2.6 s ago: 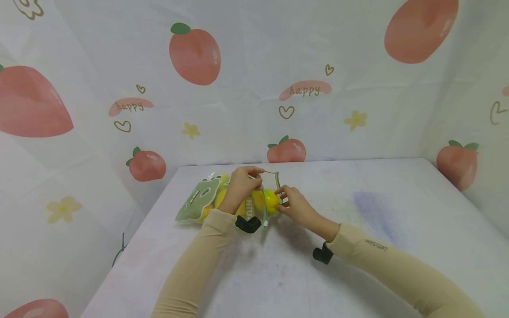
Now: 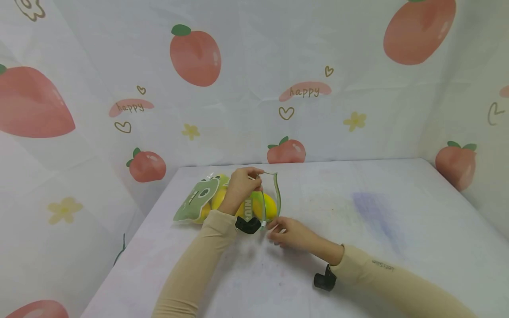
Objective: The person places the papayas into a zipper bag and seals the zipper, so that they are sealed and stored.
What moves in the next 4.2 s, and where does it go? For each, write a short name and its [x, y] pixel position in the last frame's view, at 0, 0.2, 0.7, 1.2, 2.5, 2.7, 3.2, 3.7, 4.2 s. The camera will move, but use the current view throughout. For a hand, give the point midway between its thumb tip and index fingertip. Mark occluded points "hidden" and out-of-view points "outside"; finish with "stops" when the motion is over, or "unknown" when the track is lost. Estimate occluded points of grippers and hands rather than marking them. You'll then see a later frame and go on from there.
left hand: [261, 178] [261, 177] [261, 177] [259, 177] [262, 230] stops
right hand: [265, 235] [263, 233] [263, 228] [265, 229] [274, 228] [274, 228] [272, 228] [272, 228] [270, 223]

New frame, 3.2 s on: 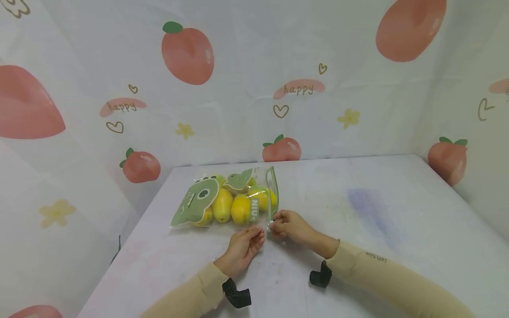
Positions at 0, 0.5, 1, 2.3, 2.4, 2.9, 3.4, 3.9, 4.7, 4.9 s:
clear zipper bag with green frog print: [227, 198] [228, 198] [228, 198] [228, 197] [228, 197] [229, 200] [231, 200] [235, 202] stops
yellow papaya: [265, 199] [265, 199] [265, 199] [258, 189] [258, 189] [258, 191] [260, 192] [263, 196] [267, 199] [266, 200]
left hand: [259, 229] [258, 229] [258, 227] [259, 228] [259, 228] [258, 234] [258, 237] [260, 244] stops
right hand: [269, 227] [268, 227] [267, 221] [269, 195] [269, 193] [273, 185] [276, 176] [282, 170] [283, 178] [284, 182]

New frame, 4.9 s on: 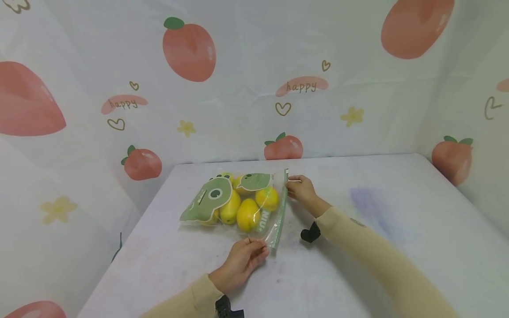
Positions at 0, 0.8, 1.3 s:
left hand: [263, 244] [266, 262] [226, 205]
right hand: [285, 181] [285, 191] [283, 196]

